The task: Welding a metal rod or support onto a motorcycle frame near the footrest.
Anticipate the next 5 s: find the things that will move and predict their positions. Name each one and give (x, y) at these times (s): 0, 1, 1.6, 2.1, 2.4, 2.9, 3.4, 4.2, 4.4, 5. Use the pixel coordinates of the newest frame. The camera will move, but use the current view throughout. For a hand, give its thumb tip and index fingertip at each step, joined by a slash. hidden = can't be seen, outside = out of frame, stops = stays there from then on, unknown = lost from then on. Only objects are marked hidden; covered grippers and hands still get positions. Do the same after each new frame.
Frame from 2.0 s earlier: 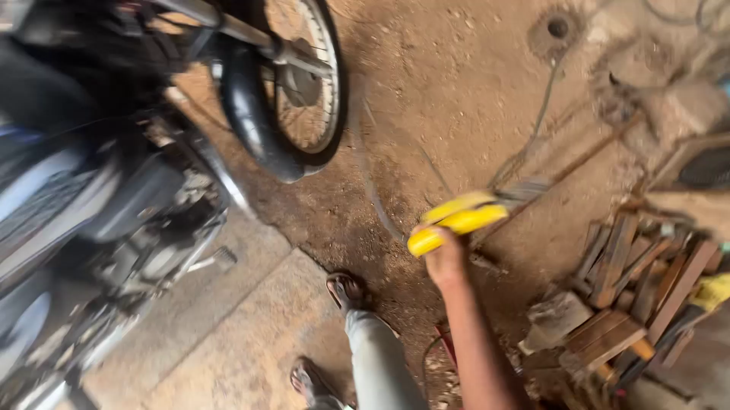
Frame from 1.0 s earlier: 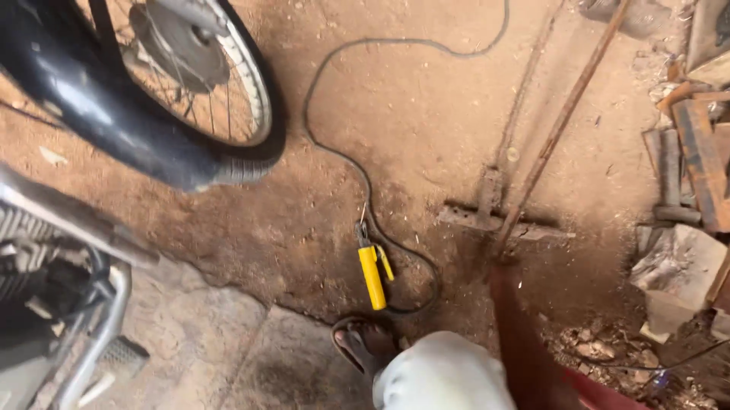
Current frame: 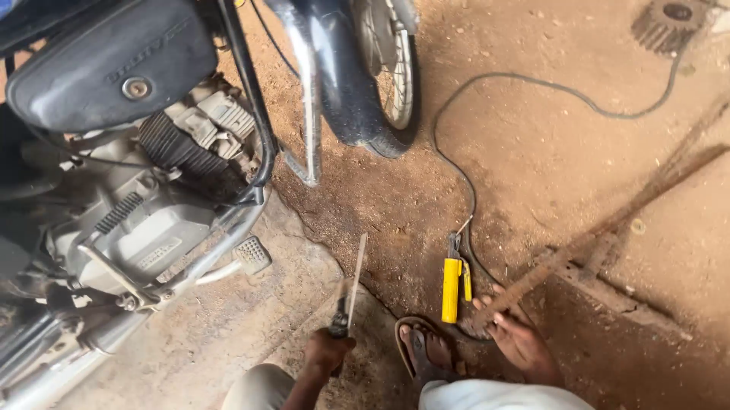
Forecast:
yellow welding electrode holder: (453, 282) (453, 282) (459, 271) outside outside (654, 329) hidden hidden hidden hidden
long rusty flat metal bar: (599, 233) (615, 245) (611, 229) (572, 237) (509, 250) (478, 227) (493, 241) (501, 194) (497, 188) (470, 204)
thin welding rod: (356, 285) (366, 308) stops
left hand: (343, 343)/(334, 347) (477, 353)/(481, 353) (471, 354)/(472, 347) (437, 327)/(432, 321) (360, 306)/(359, 308) (335, 283)/(328, 280) (348, 312)/(346, 302) (344, 294)/(337, 281) (351, 294)/(346, 283) (362, 297)/(357, 286)
right hand: (499, 317)/(493, 289) (514, 305)/(518, 323) (442, 284)/(458, 279) outside outside (669, 401)/(705, 383) (521, 248)/(517, 215) (509, 199)/(507, 180) (503, 192)/(506, 168) (477, 214)/(472, 199)

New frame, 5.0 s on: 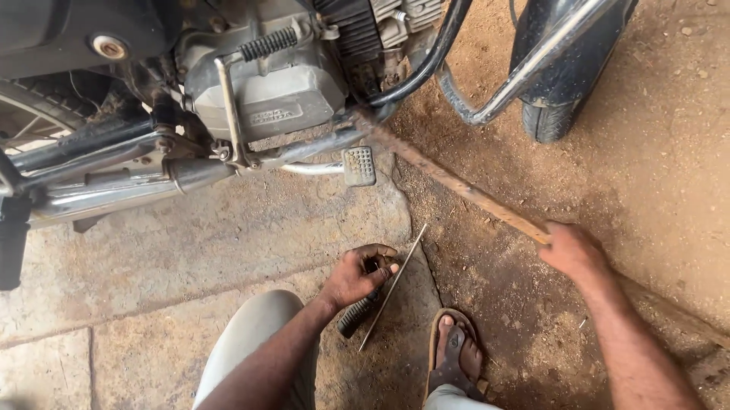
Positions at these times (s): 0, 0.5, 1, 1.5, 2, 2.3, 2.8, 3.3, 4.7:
long rusty flat metal bar: (542, 236) (536, 233) (551, 227) (543, 227) (552, 222) (568, 224) (577, 218) (563, 222) (563, 222)
left hand: (396, 271)/(395, 256) (393, 272)/(394, 258) (393, 270)/(393, 257) (396, 274)/(398, 262) (381, 208)/(387, 188) (374, 125)/(374, 105) (418, 30)/(413, 31) outside (406, 263)/(414, 253)
right hand: (547, 250)/(548, 232) (535, 241)/(543, 219) (543, 235)/(558, 211) (528, 242)/(543, 217) (533, 242)/(553, 214) (541, 252)/(560, 226) (540, 249)/(554, 228) (538, 252)/(546, 233) (584, 295)/(590, 287)

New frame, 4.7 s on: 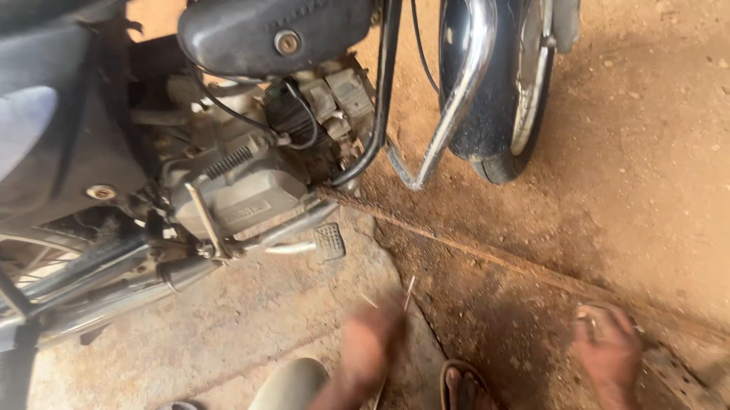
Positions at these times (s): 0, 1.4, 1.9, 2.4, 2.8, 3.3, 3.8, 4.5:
yellow welding electrode holder: hidden hidden hidden (558, 291) (503, 252) (410, 246) (400, 233) (410, 239)
long rusty flat metal bar: (530, 271) (530, 271) (530, 271) (530, 271) (468, 265) (446, 275) hidden hidden
left hand: (391, 315)/(396, 304) (428, 356)/(432, 351) (427, 334)/(433, 330) (453, 279)/(449, 274) (438, 227)/(437, 231) (442, 236)/(439, 236) stops
right hand: (571, 317)/(574, 308) (520, 364)/(531, 357) unknown

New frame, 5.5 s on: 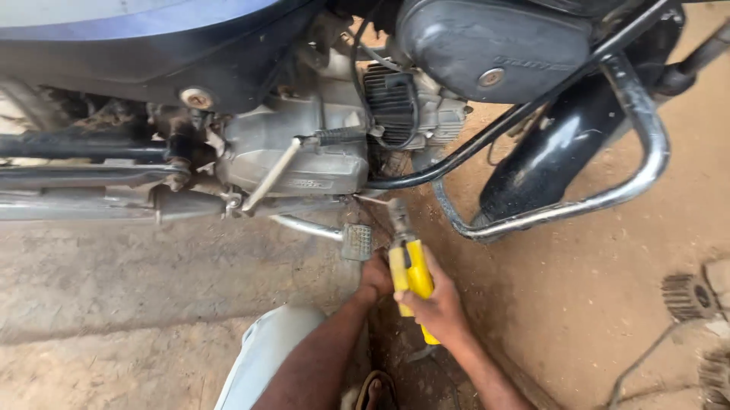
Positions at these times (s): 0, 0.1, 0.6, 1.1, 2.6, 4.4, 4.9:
yellow welding electrode holder: (412, 271) (420, 277) (420, 265) (425, 260) (426, 250) hidden (532, 246)
footrest with black ribbed rubber grip: hidden hidden hidden hidden (302, 351) (248, 272) (251, 270)
left hand: (409, 269)/(395, 257) (410, 266)/(395, 254) (409, 264)/(393, 260) (409, 267)/(395, 259) (310, 354)/(305, 341) (269, 257)/(255, 247) (271, 253)/(256, 244)
right hand: (400, 296)/(423, 248) (411, 292)/(421, 263) (403, 298)/(438, 237) (407, 295)/(442, 232) (420, 287)/(438, 220) unknown

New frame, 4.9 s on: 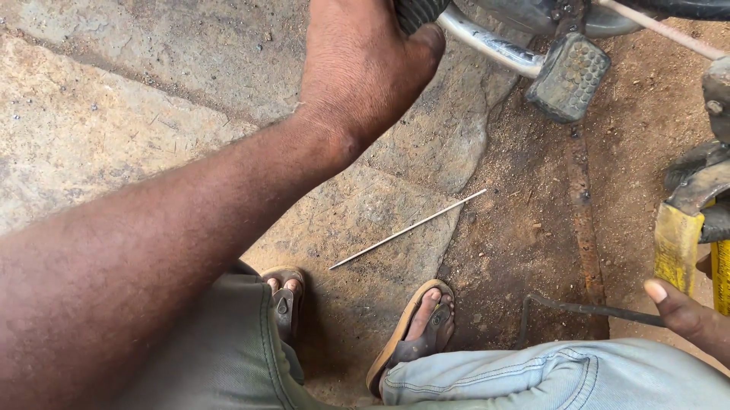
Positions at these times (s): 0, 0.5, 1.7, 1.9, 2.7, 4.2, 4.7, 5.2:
yellow welding electrode holder: (696, 239) (704, 235) (432, 135) (421, 132) (429, 113) (436, 99) stops
footrest with black ribbed rubber grip: (416, 11) (410, 10) outside outside hidden hidden outside outside
left hand: (424, 35)/(407, 4) (431, 16)/(423, 4) outside outside unknown
right hand: (673, 287)/(658, 300) (695, 282)/(693, 283) (375, 141)/(469, 123) (365, 140)/(457, 124) (378, 113)/(465, 106) (378, 104)/(473, 90) (391, 107)/(470, 87) (383, 103)/(469, 91)

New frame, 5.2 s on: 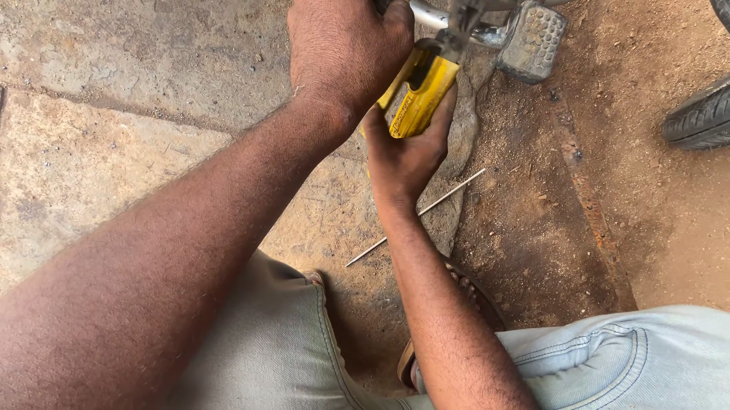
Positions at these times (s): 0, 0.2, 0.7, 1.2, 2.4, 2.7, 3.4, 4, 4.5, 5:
footrest with black ribbed rubber grip: (384, 5) (385, 3) (389, 3) (386, 5) (386, 7) (386, 6) (387, 4) (391, 0) outside outside
left hand: (401, 6)/(391, 7) (401, 2)/(390, 6) (404, 8)/(392, 5) (403, 10)/(390, 9) (395, 15)/(383, 3) (401, 10)/(391, 7) (398, 7)/(389, 2) (398, 7)/outside (400, 8)/outside (399, 4)/outside
right hand: (370, 106)/(450, 79) (368, 106)/(446, 77) (355, 115)/(452, 82) (374, 108)/(454, 80) (377, 112)/(450, 75) (374, 109)/(448, 76) (374, 110)/(451, 82) (368, 109)/(458, 82) (370, 113)/(457, 77) (373, 104)/(441, 77)

